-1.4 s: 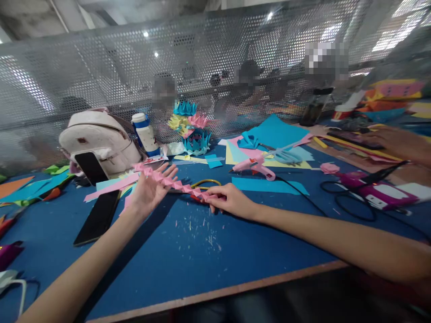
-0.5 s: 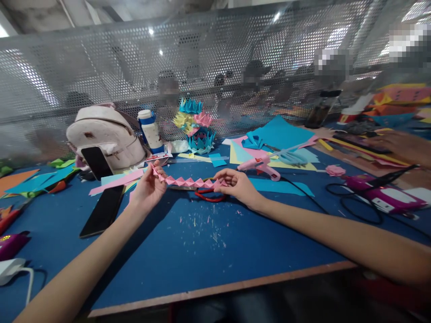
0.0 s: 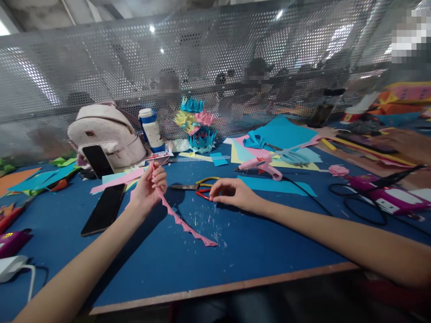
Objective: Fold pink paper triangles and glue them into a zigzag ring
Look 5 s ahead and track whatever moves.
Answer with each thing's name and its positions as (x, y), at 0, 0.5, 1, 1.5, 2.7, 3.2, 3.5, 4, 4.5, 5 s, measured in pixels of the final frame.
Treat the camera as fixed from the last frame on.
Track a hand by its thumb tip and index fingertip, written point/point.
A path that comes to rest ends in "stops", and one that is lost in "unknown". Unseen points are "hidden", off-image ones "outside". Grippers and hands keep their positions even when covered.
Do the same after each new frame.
pink zigzag paper strip: (178, 220) (179, 240) (193, 234) (206, 207) (204, 206) (208, 210) stops
left hand: (152, 165)/(153, 167) (164, 170)/(156, 181) (178, 176)/(172, 188) (184, 174)/(176, 188) (191, 181)/(188, 195) (205, 195)/(207, 203) (205, 197)/(207, 202) (207, 200)/(205, 204) (209, 203)/(208, 208) (211, 205)/(209, 209)
right hand: (212, 200)/(210, 196) (209, 249)/(194, 260) (205, 263)/(197, 264) (216, 195)/(210, 201) (212, 191)/(220, 202) (207, 208)/(217, 218) (207, 209)/(218, 217) (208, 209)/(219, 217) (209, 209)/(218, 217) (209, 202)/(217, 212)

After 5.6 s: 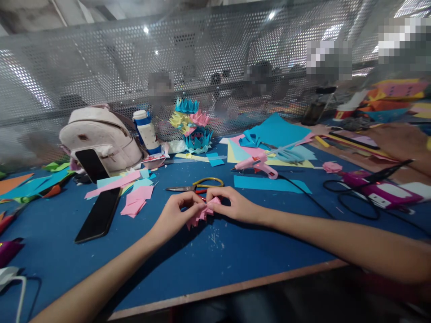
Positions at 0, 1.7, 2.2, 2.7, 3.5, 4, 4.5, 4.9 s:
pink zigzag paper strip: (203, 212) (202, 200) (197, 184) (197, 187) stops
left hand: (209, 203)/(204, 211) (188, 191)/(186, 197) (194, 192)/(191, 191) (191, 188)/(190, 189) (187, 186)/(185, 188) (189, 188)/(188, 189) (193, 194)/(190, 190) (195, 194)/(191, 191)
right hand: (206, 205)/(211, 210) (215, 174)/(212, 179) (211, 198)/(205, 189) (207, 201)/(205, 200) (207, 198)/(205, 200) (207, 198)/(207, 200) (208, 195)/(215, 200) (206, 198)/(214, 204)

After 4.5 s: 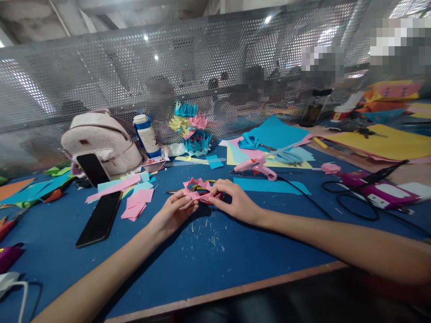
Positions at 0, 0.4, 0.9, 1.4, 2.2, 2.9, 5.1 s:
pink zigzag paper strip: (198, 190) (198, 192) (197, 194) (197, 195) (198, 194) (198, 194) (186, 177)
left hand: (192, 197)/(189, 193) (194, 197)/(191, 194) (201, 201)/(196, 201) (203, 202)/(198, 202) (199, 199)/(193, 202) (204, 200)/(201, 202) (190, 207)/(189, 207)

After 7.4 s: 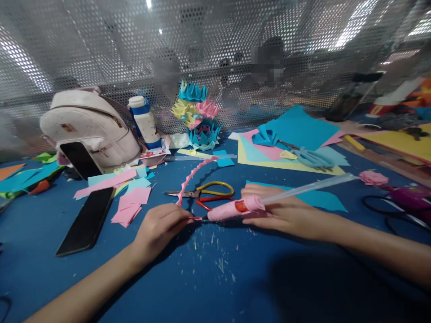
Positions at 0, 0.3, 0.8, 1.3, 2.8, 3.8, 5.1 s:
pink zigzag paper strip: (188, 179) (187, 177) (186, 179) (192, 186) (213, 219) (210, 223) (210, 227)
pink hot glue gun: (239, 208) (240, 212) (278, 158) (284, 167) stops
left hand: (191, 218)/(193, 218) (190, 219)/(192, 218) (191, 220)/(192, 219) (196, 235)/(198, 231) (199, 229)/(202, 228) (199, 231)/(199, 232) (199, 224)/(197, 234)
right hand: (241, 220)/(248, 220) (243, 223)/(251, 223) (276, 166)/(282, 174) (312, 182)/(315, 175) (225, 222)/(241, 231) (218, 224)/(234, 237) (214, 235)/(227, 241)

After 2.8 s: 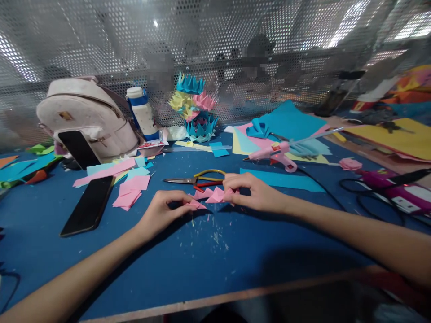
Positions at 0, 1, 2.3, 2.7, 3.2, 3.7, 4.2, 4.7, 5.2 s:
pink zigzag paper strip: (209, 197) (207, 201) (207, 204) (207, 205) (206, 202) (205, 196) (206, 200) (208, 201) (209, 210)
left hand: (197, 206)/(199, 207) (197, 208)/(197, 210) (197, 203)/(195, 211) (197, 202)/(195, 211) (197, 202)/(197, 207) (201, 210)/(199, 212) (201, 212)/(196, 220) (205, 220)/(202, 222) (210, 242)/(211, 230)
right hand: (221, 197)/(234, 206) (214, 201)/(228, 212) (211, 210)/(222, 216) (210, 211)/(226, 218) (212, 209)/(219, 210) (214, 209)/(213, 209) (215, 210)/(217, 213) (215, 209)/(218, 214) (222, 195)/(219, 198)

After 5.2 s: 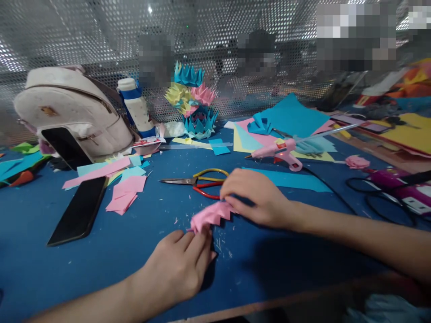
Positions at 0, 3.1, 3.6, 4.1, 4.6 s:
pink zigzag paper strip: (211, 215) (210, 210) (211, 210) (210, 208) (192, 192)
scissors with red and yellow handles: (201, 182) (259, 241) (260, 247) (271, 249) (245, 209)
left hand: (213, 252)/(213, 236) (209, 240)/(210, 227) (208, 242)/(210, 230) (199, 239)/(207, 227) (190, 212)/(193, 213)
right hand: (225, 199)/(222, 202) (278, 249)/(252, 237) (276, 255)/(249, 237) (289, 256)/(259, 237) unknown

